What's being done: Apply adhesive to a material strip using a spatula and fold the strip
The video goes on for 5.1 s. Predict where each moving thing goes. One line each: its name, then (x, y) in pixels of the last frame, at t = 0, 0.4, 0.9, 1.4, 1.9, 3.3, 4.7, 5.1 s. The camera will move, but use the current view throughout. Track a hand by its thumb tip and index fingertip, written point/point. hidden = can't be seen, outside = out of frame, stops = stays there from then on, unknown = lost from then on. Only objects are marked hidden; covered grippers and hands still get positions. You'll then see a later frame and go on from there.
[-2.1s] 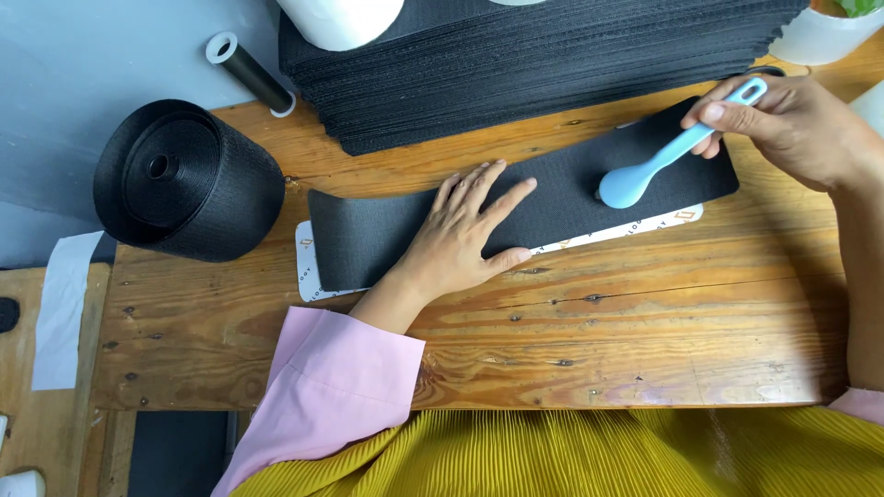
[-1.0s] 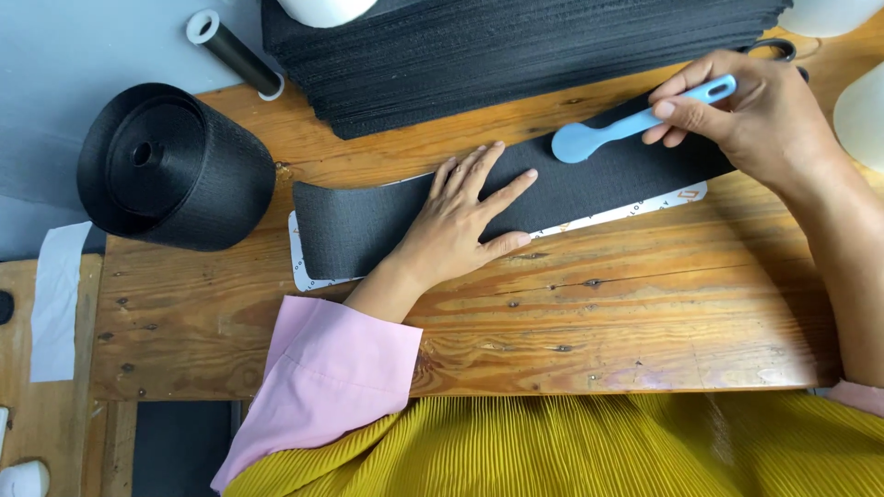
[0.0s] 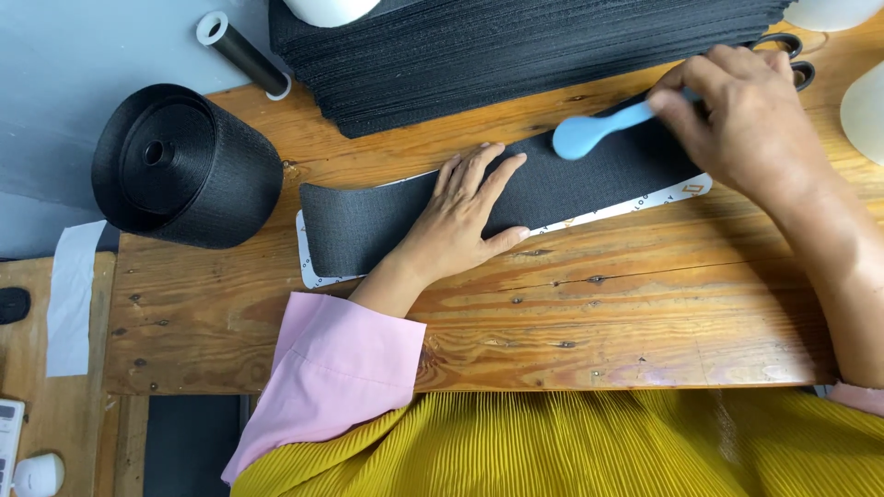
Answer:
black fabric strip: (536, 186) (535, 184) (531, 182) (539, 183) (536, 185) (556, 190) (589, 181) (590, 185)
light blue spatula brush: (633, 117) (645, 116) (637, 144) (611, 114) (603, 114) (604, 119) (571, 129) (556, 129)
left hand: (524, 231)/(520, 159) (524, 230)/(522, 161) (525, 229)/(521, 161) (526, 227)/(524, 160) (532, 229)/(505, 139) (529, 242)/(514, 142) (490, 251)/(467, 135) (501, 255)/(475, 133)
right hand: (653, 100)/(676, 100) (662, 94)/(672, 79) (640, 167)/(656, 153) (638, 97)/(640, 98) (647, 87)/(635, 100) (644, 94)/(635, 104) (616, 112)/(607, 116) (596, 118)/(586, 118)

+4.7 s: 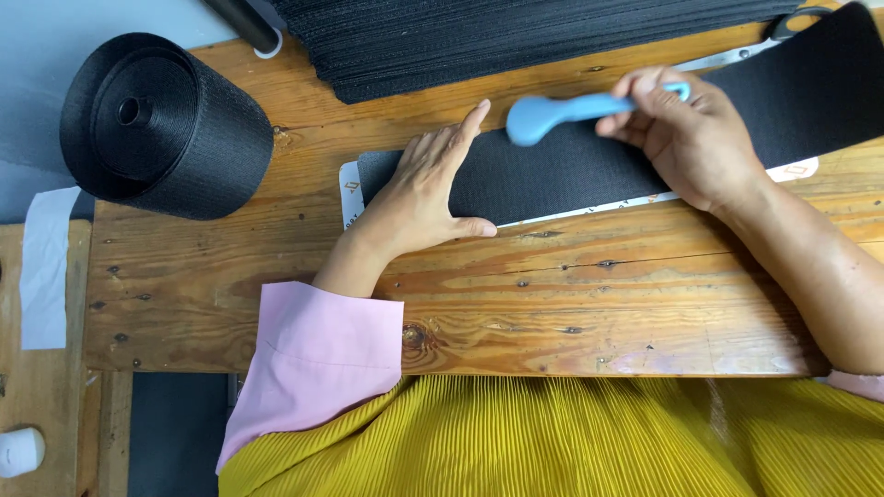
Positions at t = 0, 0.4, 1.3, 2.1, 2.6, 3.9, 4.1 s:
black fabric strip: (608, 163) (610, 167) (617, 167) (626, 137) (628, 138) (603, 148) (607, 135)
light blue spatula brush: (591, 106) (572, 106) (575, 113) (486, 134) (478, 144) (560, 111) (589, 87)
white Autology printed template card: (573, 213) (571, 218) (551, 213) (551, 213) (551, 213) (559, 201) (553, 202)
left hand: (497, 234)/(479, 108) (509, 239)/(489, 106) (434, 248)/(425, 121) (444, 247)/(428, 110) (447, 251)/(427, 112) (429, 221)/(430, 141) (421, 220)/(427, 160)
right hand: (642, 88)/(631, 93) (619, 94)/(608, 95) (626, 97)/(612, 104) (521, 115)/(508, 117) (516, 133)/(501, 130) (587, 76)/(574, 96) (622, 50)/(607, 67)

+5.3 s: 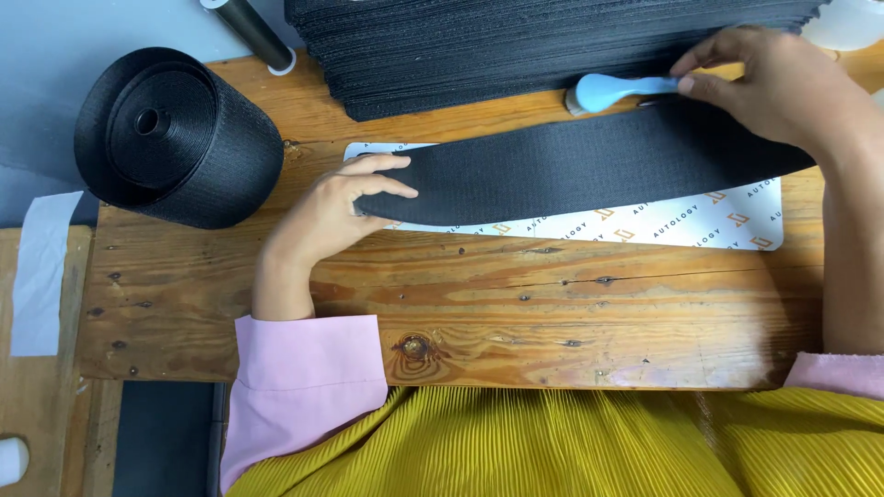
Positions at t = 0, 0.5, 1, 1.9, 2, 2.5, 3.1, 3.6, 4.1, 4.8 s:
black fabric strip: (587, 164) (578, 166) (583, 173) (577, 161) (579, 163) (574, 166) (574, 134) (568, 135) (570, 133) (557, 150)
left hand: (378, 225)/(416, 198) (376, 205)/(388, 189) (360, 171)/(365, 162) (361, 172)/(357, 146) (360, 172)/(357, 151) (352, 168)/(343, 147) (336, 148)/(344, 127) (335, 142)/(325, 123) (347, 150)/(321, 131) (334, 150)/(322, 130)
right hand: (687, 83)/(679, 75) (837, 96)/(758, 86) (762, 129)/(733, 119) (765, 156)/(733, 122) (766, 154)/(735, 125) (792, 150)/(750, 129) (802, 106)/(762, 105) (779, 124)/(751, 101) (776, 113)/(744, 106) (768, 137)/(741, 119)

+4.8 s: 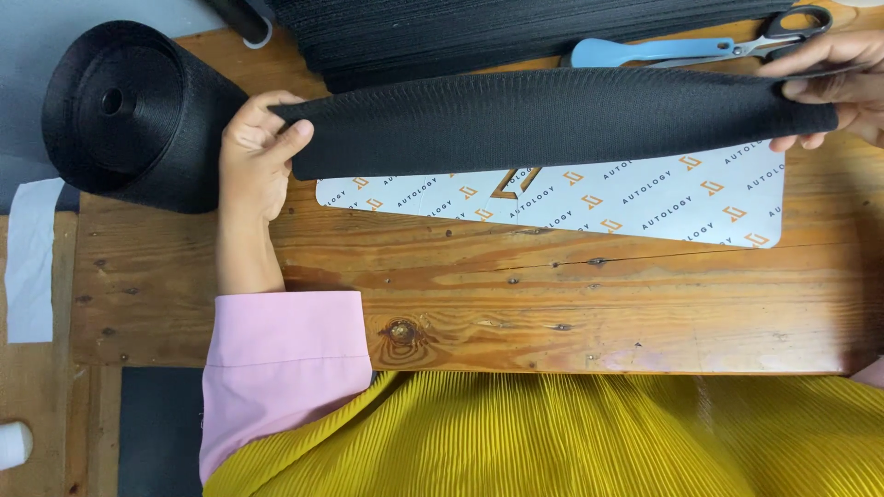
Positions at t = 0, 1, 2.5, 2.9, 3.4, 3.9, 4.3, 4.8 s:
black fabric strip: (555, 117) (560, 111) (569, 77) (563, 96) (564, 94) (560, 108) (557, 98) (554, 98)
left hand: (310, 124)/(296, 101) (332, 140)/(326, 102) (347, 128)/(342, 100) (344, 130)/(345, 118) (342, 126)/(346, 127) (350, 134)/(351, 129) (341, 131)/(370, 145) (380, 145)/(353, 139)
right hand: (791, 96)/(761, 75) (799, 66)/(771, 51) (773, 43)/outside (765, 151)/(734, 59) (748, 111)/(744, 78) (746, 97)/(740, 53) (754, 65)/(751, 51) (722, 96)/(744, 72)

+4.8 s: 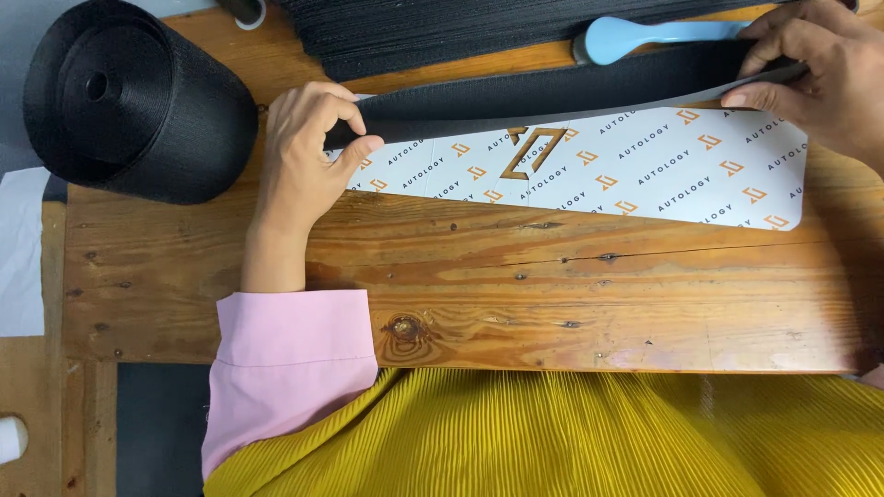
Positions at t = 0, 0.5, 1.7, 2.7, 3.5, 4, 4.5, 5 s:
black fabric strip: (559, 94) (564, 124) (558, 122) (555, 112) (556, 112) (561, 119) (562, 104) (558, 106)
left hand: (384, 136)/(356, 130) (375, 173)/(374, 111) (372, 156)/(364, 117) (396, 148)/(381, 103) (400, 146)/(385, 105) (391, 161)/(384, 131) (396, 149)/(371, 108) (396, 147)/(372, 118)
right hand: (726, 97)/(747, 74) (724, 141)/(719, 56) (699, 128)/(697, 65) (691, 117)/(705, 62) (701, 110)/(700, 69) (716, 118)/(716, 57) (718, 116)/(727, 60) (714, 111)/(727, 78)

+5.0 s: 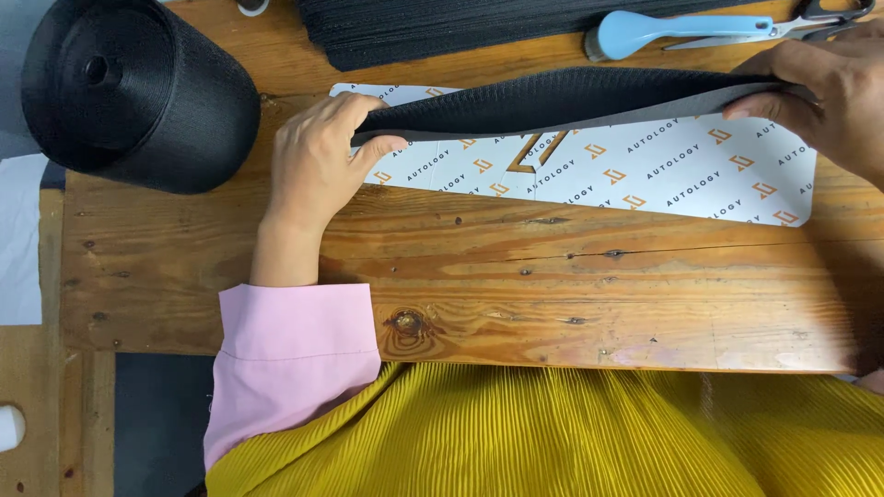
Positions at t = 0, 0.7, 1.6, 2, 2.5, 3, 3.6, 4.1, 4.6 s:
black fabric strip: (569, 99) (568, 116) (551, 113) (547, 105) (553, 90) stops
left hand: (404, 139)/(380, 110) (390, 144)/(374, 99) (365, 127)/(363, 99) (376, 134)/(379, 89) (401, 123)/(383, 92) stops
right hand: (728, 106)/(742, 73) (705, 135)/(732, 70) (693, 109)/(722, 67) (689, 101)/(705, 45) (717, 82)/(724, 41) stops

